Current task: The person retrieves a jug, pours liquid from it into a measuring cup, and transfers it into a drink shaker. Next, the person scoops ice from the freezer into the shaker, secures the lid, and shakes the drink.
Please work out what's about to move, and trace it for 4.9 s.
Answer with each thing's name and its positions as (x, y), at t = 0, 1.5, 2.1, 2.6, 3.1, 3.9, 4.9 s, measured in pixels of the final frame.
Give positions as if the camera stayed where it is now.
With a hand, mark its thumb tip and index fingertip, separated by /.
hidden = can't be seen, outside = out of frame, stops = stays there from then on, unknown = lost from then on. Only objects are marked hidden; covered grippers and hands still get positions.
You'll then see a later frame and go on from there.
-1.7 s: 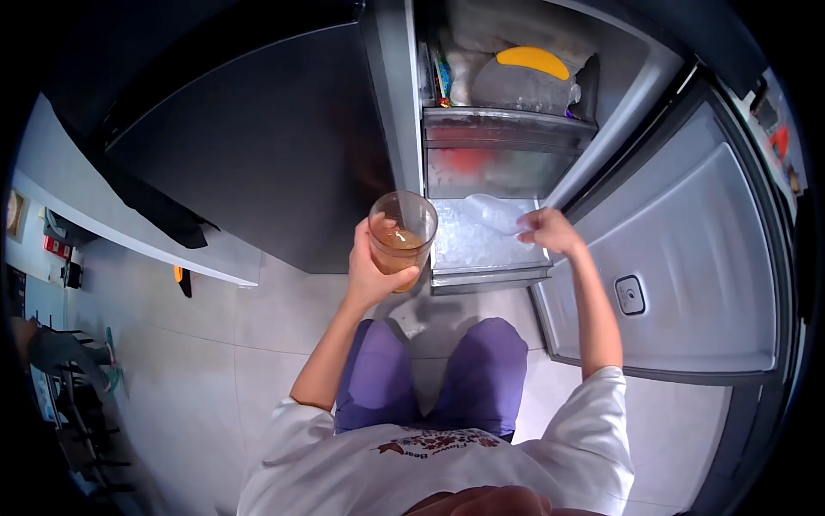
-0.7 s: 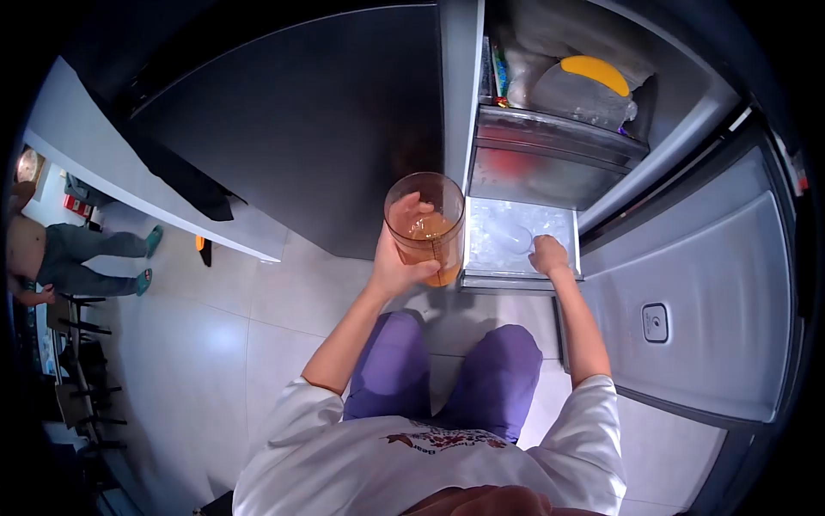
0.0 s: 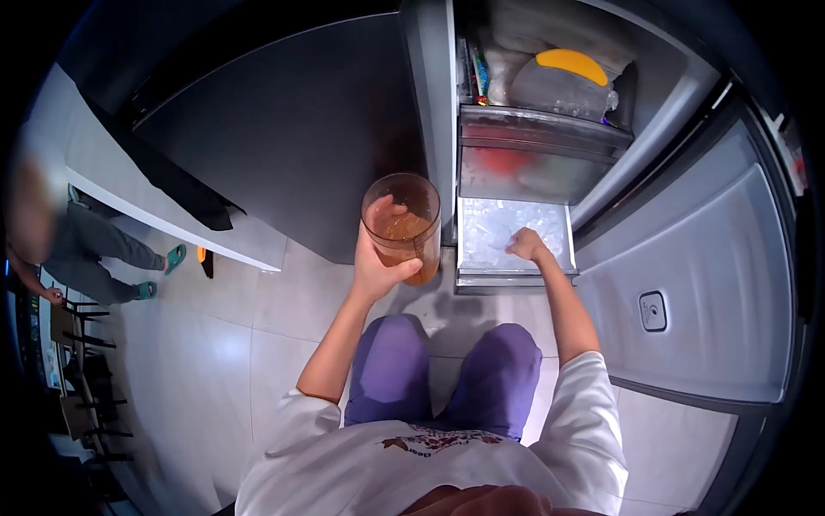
clear plastic shaker cup: (404, 230) (428, 247) (419, 249) (424, 246) (436, 249) hidden hidden
translucent ice scoop: (494, 241) (502, 225) (506, 223) hidden hidden hidden hidden
clear ice drawer: (514, 245) (514, 245) (515, 245) (512, 225) (509, 215) hidden hidden
dark freezer door with grey lining: (687, 273) (687, 273) (687, 273) (687, 273) (687, 273) (664, 296) (560, 207)
left hand: (420, 264)/(388, 198) (442, 282)/(410, 222) (436, 285)/(404, 226) (439, 280)/(410, 222) (451, 289)/(420, 225) unknown
right hand: (509, 250)/(514, 246) (516, 244)/(524, 236) (505, 303)/(518, 307) (504, 232)/(515, 242) (500, 231)/(505, 226) unknown

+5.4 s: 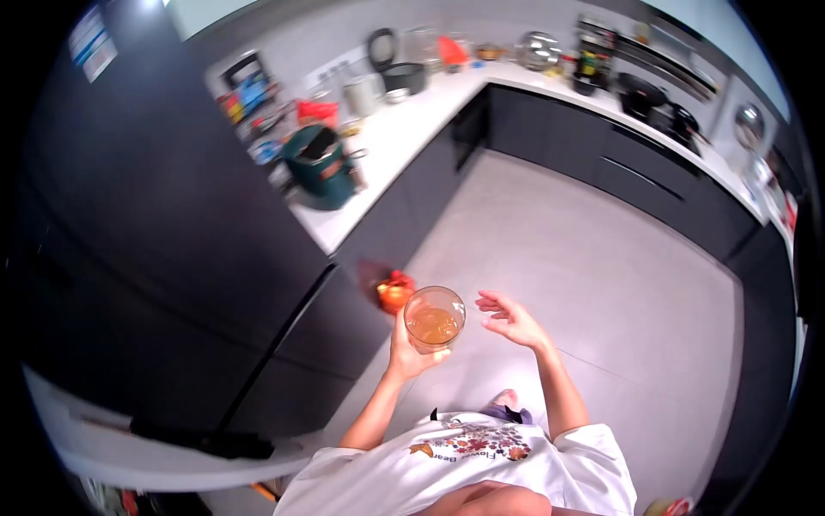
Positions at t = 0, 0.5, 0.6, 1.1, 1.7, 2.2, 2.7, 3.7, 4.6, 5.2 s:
clear plastic shaker cup: (433, 321) (680, 293) (700, 298) (756, 289) (786, 310) (780, 305) (772, 287) (784, 260) (796, 246) hidden
left hand: (449, 352)/(415, 300) (677, 319)/(679, 277) (695, 320)/(700, 283) (754, 294)/(757, 280) (783, 306)/(788, 309) (778, 289)/(783, 313) (770, 272)/(775, 299) (781, 253)/(786, 258) (795, 247)/(797, 242) unknown
right hand: (483, 322)/(481, 293) (668, 321)/(688, 289) (688, 318)/(706, 295) (746, 292)/(758, 292) (780, 303)/(788, 316) (775, 291)/(778, 314) (768, 275)/(772, 294) (777, 252)/(785, 266) (793, 245)/(797, 248) unknown

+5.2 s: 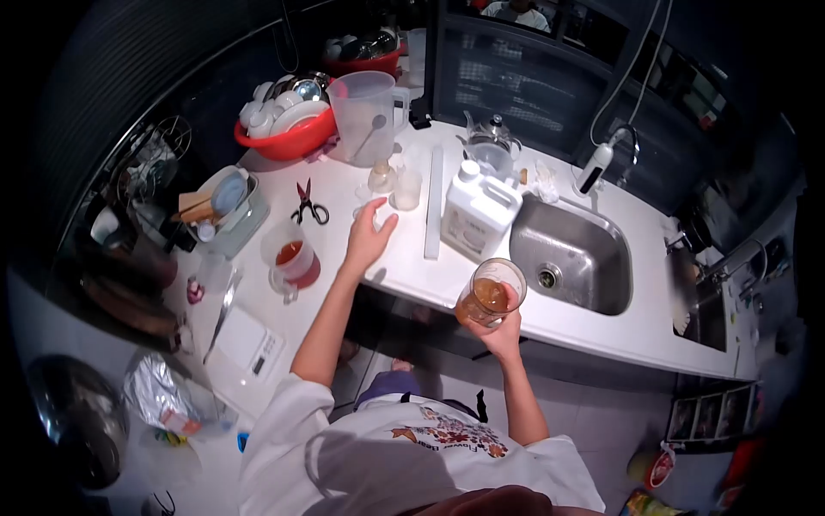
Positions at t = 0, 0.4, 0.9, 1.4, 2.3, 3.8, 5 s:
clear plastic shaker cup: (490, 295) (474, 246) (477, 223) (476, 226) (477, 217) (470, 98) (470, 101)
clear domed shaker lid: (382, 178) (380, 177) (371, 173) (476, 181) (485, 207) (471, 159) (490, 189)
small clear shaker cap: hidden hidden hidden (474, 164) (518, 144) (474, 185) hidden
left hand: (393, 219)/(382, 199) (385, 174)/(376, 152) (378, 168)/(372, 156) (480, 181)/(479, 164) (492, 222)/(483, 183) (442, 72)/(487, 81) (434, 61)/(477, 67)
right hand: (466, 321)/(501, 284) (454, 265)/(485, 238) (462, 245)/(487, 214) (461, 249)/(482, 213) (515, 152)/(516, 136) (459, 223)/(457, 209) (461, 221)/(453, 210)

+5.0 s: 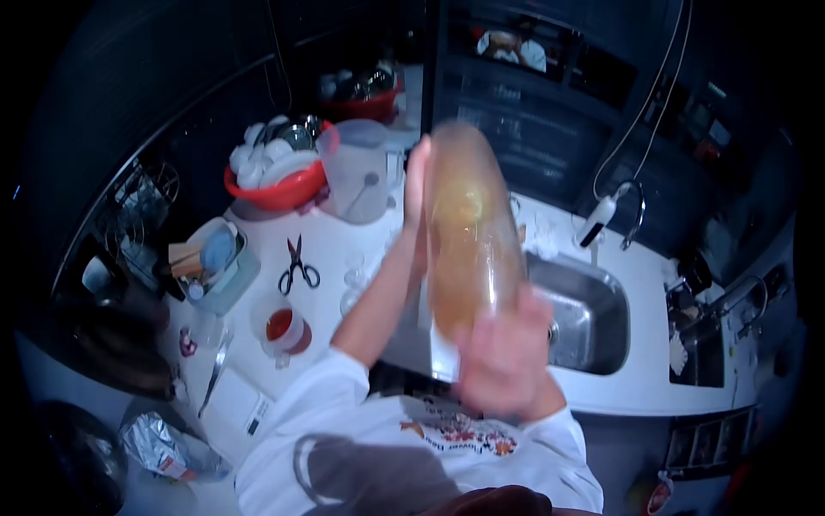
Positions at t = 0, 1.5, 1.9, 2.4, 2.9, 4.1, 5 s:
clear plastic shaker cup: (468, 213) (485, 189) (490, 198) (548, 148) (515, 189) (510, 190) (513, 197)
clear domed shaker lid: (483, 317) (490, 268) (497, 273) (556, 267) (510, 300) (501, 256) (525, 317)
left hand: (427, 142)/(479, 151) (440, 146)/(488, 158) (441, 155)/(485, 165) (436, 176)/(493, 183) (440, 149)/(494, 160) (443, 147)/(492, 160) (448, 161)/(496, 166)
right hand: (448, 364)/(439, 369) (461, 333)/(463, 350) (461, 351)/(449, 348) (460, 381)/(456, 386) (473, 372)/(464, 371) (479, 313)/(482, 308) (501, 316)/(507, 277)

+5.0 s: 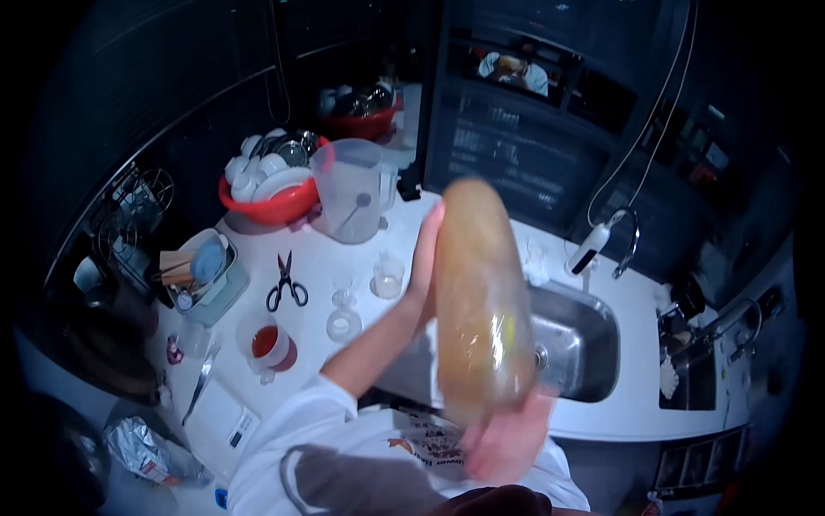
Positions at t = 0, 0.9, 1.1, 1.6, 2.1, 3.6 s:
clear plastic shaker cup: (480, 271) (461, 250) (461, 251) (389, 278) (414, 313) (571, 470)
clear domed shaker lid: (489, 383) (483, 388) (486, 346) (382, 352) (418, 304) (586, 455)
small clear shaker cap: hidden hidden hidden hidden (485, 360) (597, 448)
left hand: (436, 193)/(485, 199) (442, 172)/(491, 181) (446, 178)/(490, 196) (423, 232)/(462, 230) (414, 333)/(444, 335) outside
right hand: (481, 355)/(489, 317) (481, 346)/(482, 346) (484, 355)/(484, 348) (464, 442)/(463, 427) (481, 348)/(471, 347) outside

